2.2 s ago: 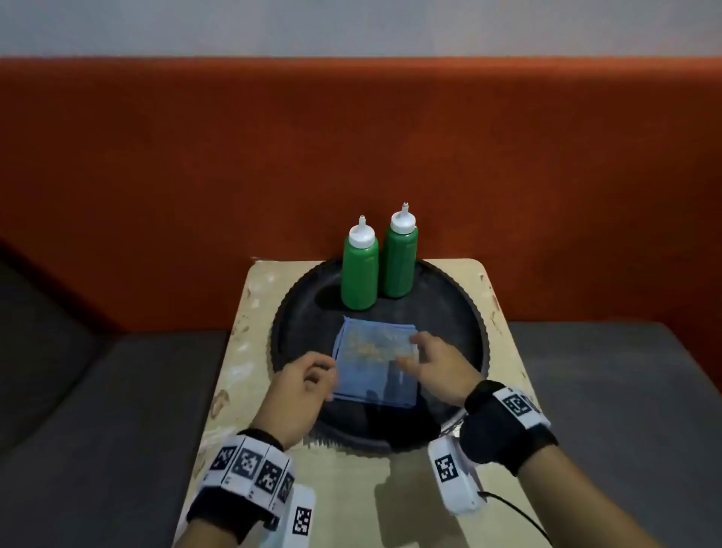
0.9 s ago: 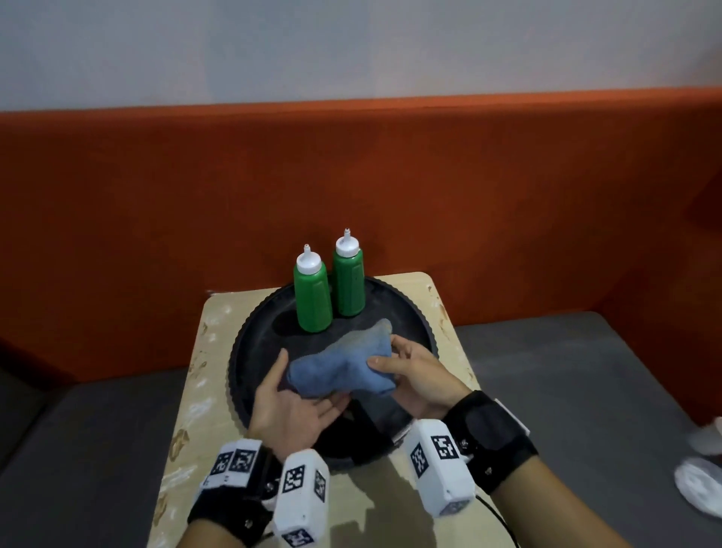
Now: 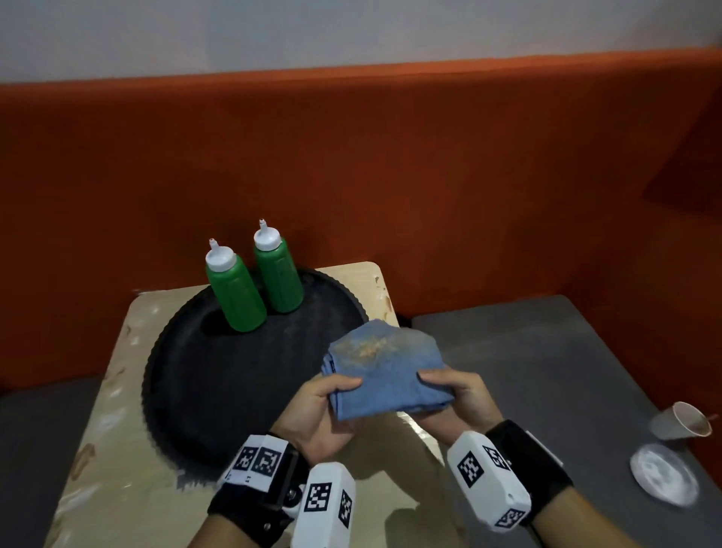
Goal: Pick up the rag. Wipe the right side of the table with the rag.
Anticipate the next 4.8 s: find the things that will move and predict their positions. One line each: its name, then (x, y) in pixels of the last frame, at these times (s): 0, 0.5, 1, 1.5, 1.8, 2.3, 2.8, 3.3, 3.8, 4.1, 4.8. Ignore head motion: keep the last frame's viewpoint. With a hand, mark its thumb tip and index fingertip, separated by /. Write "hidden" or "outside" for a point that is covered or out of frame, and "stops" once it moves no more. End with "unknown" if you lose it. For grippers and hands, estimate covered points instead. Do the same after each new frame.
blue rag: (384, 368) (435, 272) (397, 252) (369, 281) (379, 297) (370, 280) (372, 286) (379, 296) (382, 307) (384, 313) (398, 359)
left hand: (372, 382)/(382, 359) (389, 344)/(383, 331) (368, 371)/(341, 351) (369, 358)/(344, 362) (369, 370)/(344, 350) (366, 359)/(348, 338) (366, 358)/(349, 340) (368, 358)/(350, 341) (367, 360)/(348, 340) (366, 359)/(348, 338) (365, 384)/(354, 359)
right hand: (410, 376)/(381, 355) (452, 284)/(435, 269) (419, 256)/(386, 252) (398, 291)/(370, 279) (411, 311)/(376, 297) (396, 295)/(369, 279) (398, 304)/(372, 286) (399, 323)/(377, 299) (408, 330)/(380, 308) (410, 334)/(380, 314) (428, 385)/(395, 361)

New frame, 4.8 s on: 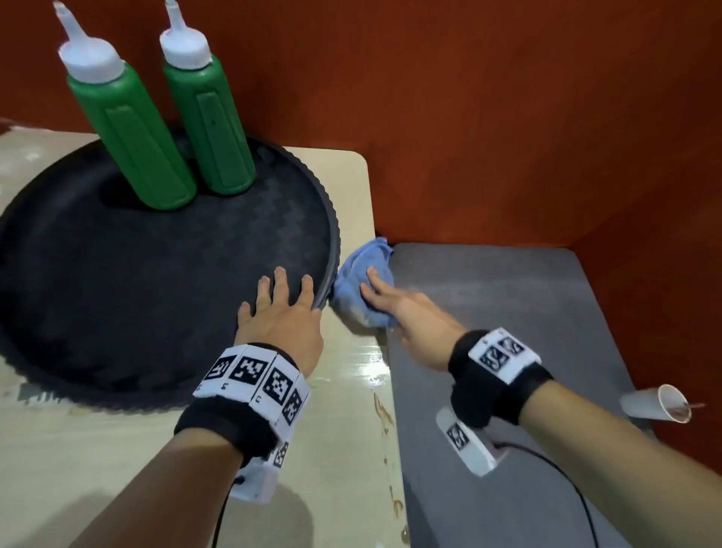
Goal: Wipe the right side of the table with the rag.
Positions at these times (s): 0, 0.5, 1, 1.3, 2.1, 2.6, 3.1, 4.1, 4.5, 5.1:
blue rag: (364, 282) (361, 305) (365, 282) (374, 287) (373, 305) (371, 355) (366, 366) (370, 379) (366, 371) (367, 312)
left hand: (312, 306)/(305, 272) (309, 310)/(307, 268) (323, 291)/(323, 253) stops
right hand: (397, 321)/(361, 285) (399, 340)/(362, 299) (385, 314)/(365, 275) (395, 314)/(378, 276) (403, 359)/(384, 279) (395, 382)/(380, 330) (395, 393)/(375, 344) (398, 400)/(381, 351) (390, 390)/(378, 341) (390, 324)/(373, 288)

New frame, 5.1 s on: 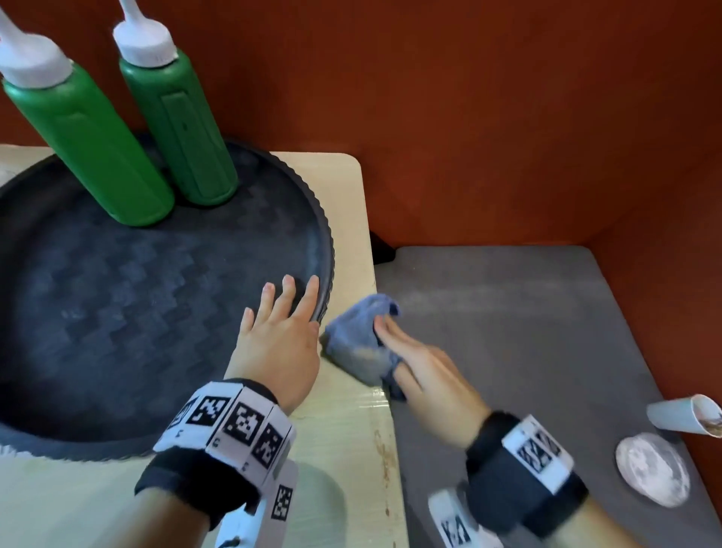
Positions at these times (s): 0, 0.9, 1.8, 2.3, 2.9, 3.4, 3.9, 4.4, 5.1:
blue rag: (361, 339) (359, 241) (363, 256) (353, 210) (371, 398) (361, 330) (362, 256) (367, 377) (359, 273)
left hand: (309, 316)/(309, 268) (305, 307)/(303, 256) (303, 347)/(305, 297) (306, 333)/(307, 267) (307, 328)/(309, 276) (314, 330)/(315, 276) stops
right hand: (387, 353)/(367, 310) (385, 256)/(358, 222) (396, 272)/(361, 237) (385, 228)/(356, 199) (410, 427)/(376, 373) (394, 351)/(366, 308) (386, 269)/(361, 241) (401, 417)/(369, 359) (384, 290)/(365, 271)

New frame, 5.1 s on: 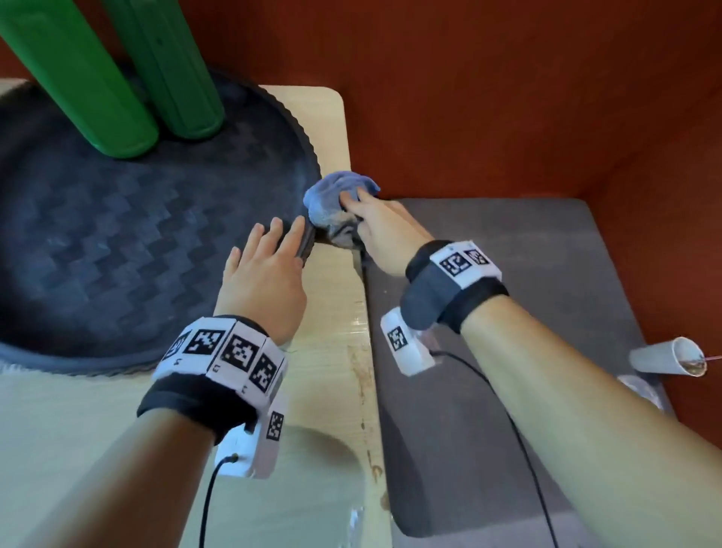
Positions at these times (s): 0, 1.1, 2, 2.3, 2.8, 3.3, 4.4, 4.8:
blue rag: (338, 206) (346, 354) (358, 434) (359, 435) (367, 453) (364, 437) (369, 469) (367, 472)
left hand: (292, 254)/(295, 208) (293, 364)/(295, 312) (289, 418)/(300, 368) (302, 425)/(312, 380) (303, 430)/(315, 376) (302, 414)/(314, 370) (287, 423)/(312, 378) (286, 417)/(310, 383)
right hand: (364, 222)/(346, 204) (385, 382)/(355, 362) (401, 467)/(367, 413) (398, 456)/(369, 403) (403, 474)/(363, 425) (403, 457)/(367, 408) (410, 483)/(367, 443) (405, 497)/(368, 449)

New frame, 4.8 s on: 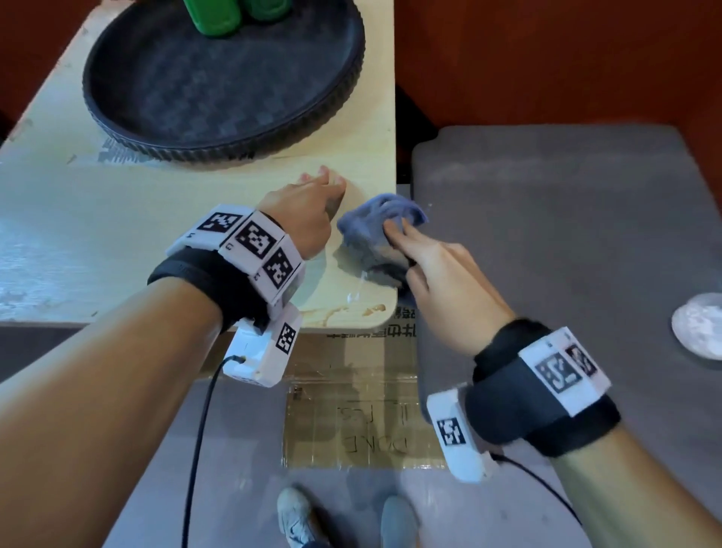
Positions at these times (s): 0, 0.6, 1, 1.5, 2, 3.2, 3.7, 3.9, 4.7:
blue rag: (378, 236) (378, 268) (370, 289) (365, 306) (353, 309) (341, 235) (350, 169) (345, 200) (345, 166)
left hand: (315, 202)/(339, 191) (319, 204)/(340, 190) (315, 206)/(333, 196) (256, 246)/(302, 205) (262, 237)/(313, 199) (229, 202)/(282, 173) (241, 194)/(299, 171) (237, 194)/(295, 163) (260, 183)/(306, 159)
right hand: (412, 263)/(381, 218) (410, 292)/(382, 236) (394, 319)/(372, 268) (364, 348)/(376, 298) (325, 370)/(369, 303) (341, 266)/(329, 220) (313, 180)/(350, 169) (311, 224)/(349, 193) (324, 183)/(356, 164)

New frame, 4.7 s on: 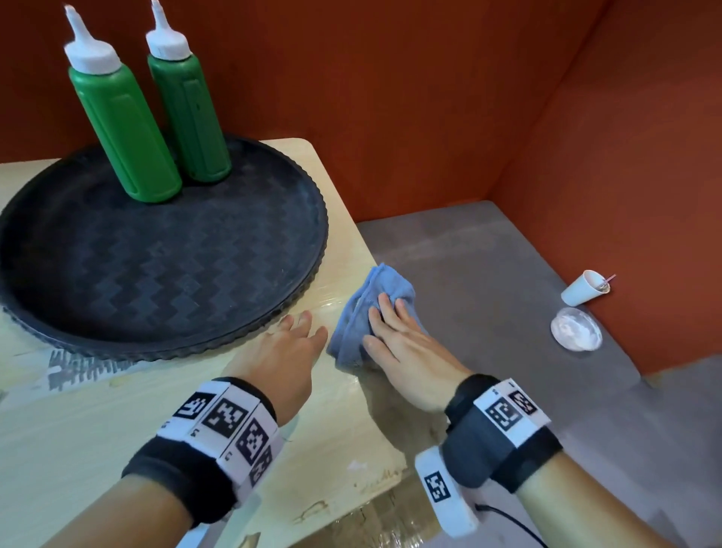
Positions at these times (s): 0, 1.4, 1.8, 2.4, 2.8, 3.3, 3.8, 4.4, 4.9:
blue rag: (372, 314) (387, 340) (378, 324) (367, 275) (363, 264) (376, 287) (355, 252) (373, 293) (385, 330)
left hand: (300, 352)/(330, 315) (290, 354)/(317, 339) (322, 338)/(339, 292) (327, 327)/(333, 285) (322, 307)/(338, 276) (323, 308)/(338, 268) (326, 308)/(340, 274) (340, 303)/(344, 296) (350, 337)/(334, 295)
right hand: (369, 338)/(372, 306) (393, 351)/(382, 342) (393, 336)/(376, 313) (382, 282)/(360, 270) (376, 267)/(357, 261) (393, 290)/(365, 274) (367, 255)/(350, 246) (387, 300)/(364, 284) (401, 354)/(383, 325)

